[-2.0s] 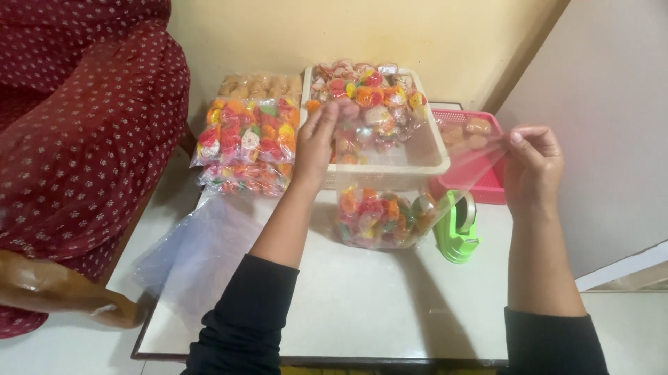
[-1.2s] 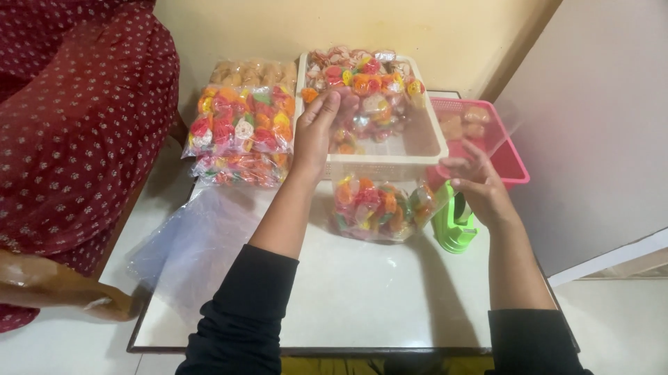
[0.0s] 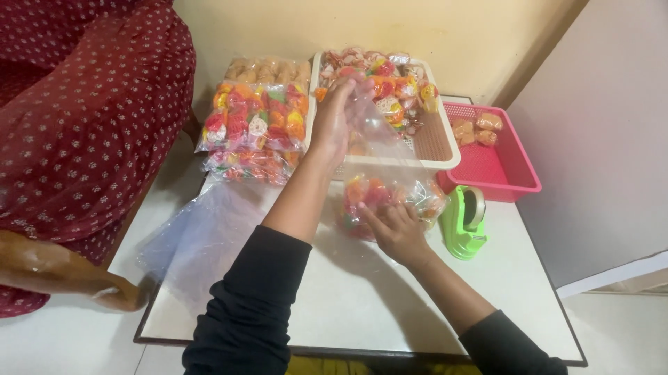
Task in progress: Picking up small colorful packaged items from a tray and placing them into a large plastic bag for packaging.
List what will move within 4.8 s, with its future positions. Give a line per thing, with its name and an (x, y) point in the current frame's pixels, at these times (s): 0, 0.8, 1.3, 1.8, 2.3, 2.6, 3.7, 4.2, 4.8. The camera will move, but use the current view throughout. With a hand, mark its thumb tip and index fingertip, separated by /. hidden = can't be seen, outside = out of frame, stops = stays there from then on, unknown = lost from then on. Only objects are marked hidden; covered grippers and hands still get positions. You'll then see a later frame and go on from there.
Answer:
left hand: (352, 80)/(362, 74) (362, 169)/(355, 151) (360, 169)/(355, 155) (362, 189)/(344, 161) (359, 182)/(356, 175) stops
right hand: (374, 219)/(361, 210) (366, 221)/(356, 204) (375, 131)/(382, 85) (380, 124)/(382, 97) (434, 162)/(433, 134) (442, 205)/(443, 191) (414, 211)/(414, 200) (411, 206)/(426, 205) (417, 141)/(412, 122)

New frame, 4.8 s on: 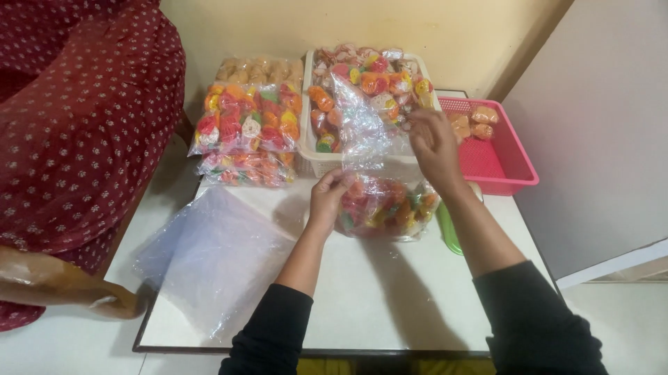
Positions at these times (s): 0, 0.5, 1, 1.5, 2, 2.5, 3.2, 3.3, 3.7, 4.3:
left hand: (353, 176)/(350, 170) (354, 177)/(346, 163) (357, 183)/(346, 171) (353, 182)/(346, 175) (352, 181)/(347, 173) (351, 182)/(347, 175) (350, 192)/(357, 193) (350, 192)/(357, 195) (356, 194)/(361, 197) (359, 196)/(360, 199)
right hand: (413, 136)/(407, 118) (372, 114)/(372, 91) (379, 112)/(377, 87) (405, 130)/(400, 88) (406, 148)/(405, 118) (391, 125)/(385, 112) (434, 165)/(427, 148) (432, 172)/(424, 146) (414, 117)/(420, 147) (420, 150)/(420, 148)

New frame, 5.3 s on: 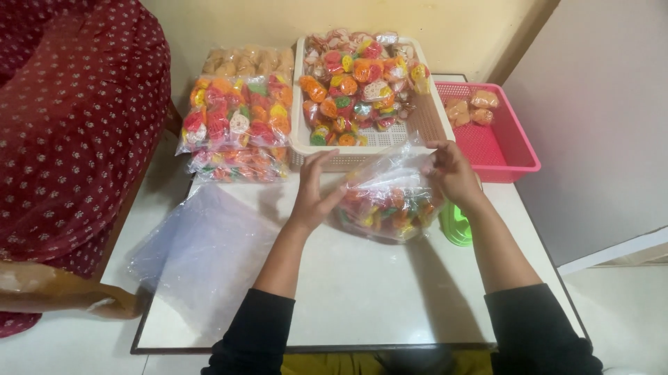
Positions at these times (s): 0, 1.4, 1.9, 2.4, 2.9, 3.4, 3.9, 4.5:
left hand: (347, 185)/(338, 152) (379, 170)/(382, 152) (374, 171)/(382, 156) (371, 170)/(379, 172) (372, 169)/(381, 175) (392, 179)/(382, 149) (375, 180)/(380, 177) (378, 197)/(385, 178)
right hand: (425, 173)/(431, 144) (418, 178)/(418, 157) (424, 172)/(421, 160) (429, 174)/(418, 171) (402, 183)/(393, 163) (399, 186)/(392, 168) (407, 180)/(399, 170) (401, 188)/(398, 190)

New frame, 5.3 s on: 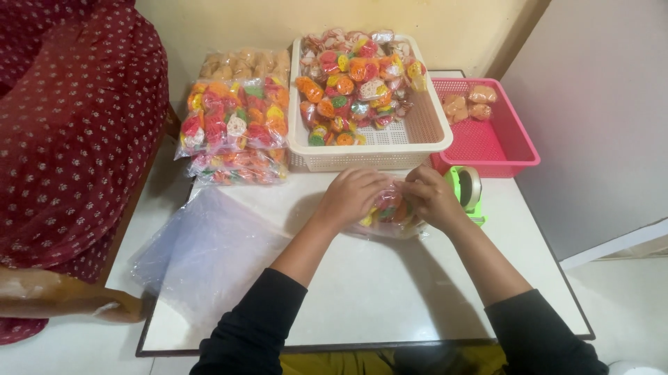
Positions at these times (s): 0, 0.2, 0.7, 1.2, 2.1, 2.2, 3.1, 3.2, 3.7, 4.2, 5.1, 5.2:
left hand: (383, 190)/(392, 183) (378, 190)/(389, 183) (368, 192)/(377, 184) (379, 192)/(390, 183) stops
right hand: (405, 192)/(400, 191) (417, 191)/(410, 177) (416, 189)/(409, 187) (419, 180)/(408, 181) (469, 208)/(470, 212) (475, 208)/(473, 207) (469, 221)/(475, 219) (457, 196)/(457, 195) (412, 175)/(422, 163) (429, 185)/(427, 187) (477, 195)/(467, 193) (481, 201)/(482, 199)

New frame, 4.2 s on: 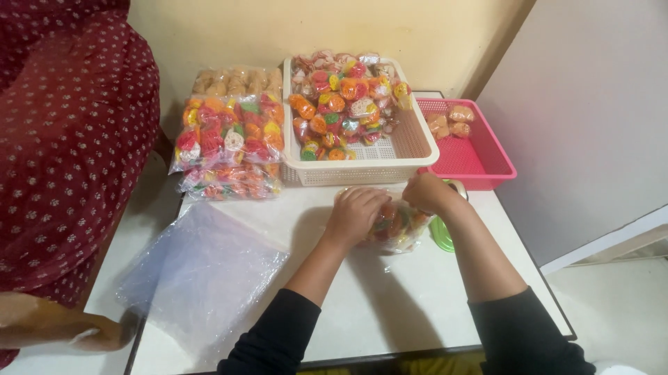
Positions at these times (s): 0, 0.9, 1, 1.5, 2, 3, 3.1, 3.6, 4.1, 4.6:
clear plastic bag of colorful packets: (389, 221) (387, 219) (387, 219) (389, 219) (388, 219) (376, 217) (375, 219) (382, 219) (387, 217) (388, 216)
left hand: (380, 203)/(387, 198) (379, 202)/(385, 199) (379, 203)/(385, 200) (376, 204)/(385, 199) (374, 205)/(385, 199) (353, 203)/(359, 190) stops
right hand: (423, 197)/(420, 199) (469, 205)/(458, 205) (471, 212)/(471, 210) (458, 221)/(462, 223) (461, 237)/(463, 238) (399, 206)/(395, 179) (405, 192)/(402, 171) (374, 194)/(384, 175) (371, 203)/(367, 203) (384, 246)/(369, 205)

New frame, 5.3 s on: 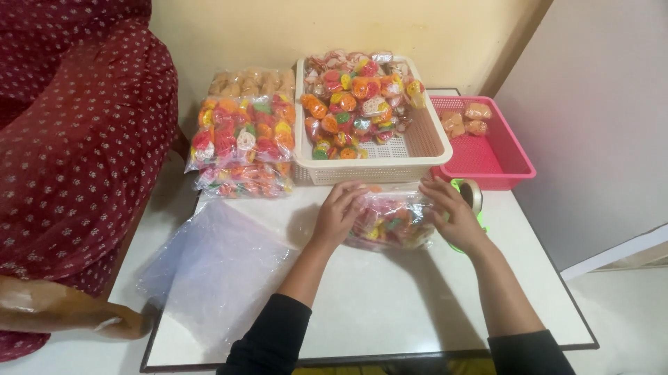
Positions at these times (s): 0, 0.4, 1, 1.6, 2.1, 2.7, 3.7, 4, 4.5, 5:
clear plastic bag of colorful packets: (390, 219) (393, 219) (398, 217) (395, 216) (393, 224) (385, 247) stops
left hand: (362, 198)/(368, 191) (360, 204)/(359, 181) (398, 205)/(404, 184) (365, 201)/(356, 169) (356, 202)/(356, 191) (348, 202)/(350, 206) (359, 217)/(344, 198) (361, 220)/(333, 210) (377, 233)/(372, 212) (357, 226)/(335, 208)
right hand: (426, 214)/(417, 189) (428, 217)/(438, 182) (431, 212)/(429, 194) (428, 216)/(433, 176) (432, 212)/(427, 195) (416, 210)/(406, 205) (409, 218)/(417, 197) (407, 222)/(427, 198) (382, 233)/(391, 212) (414, 221)/(432, 198)

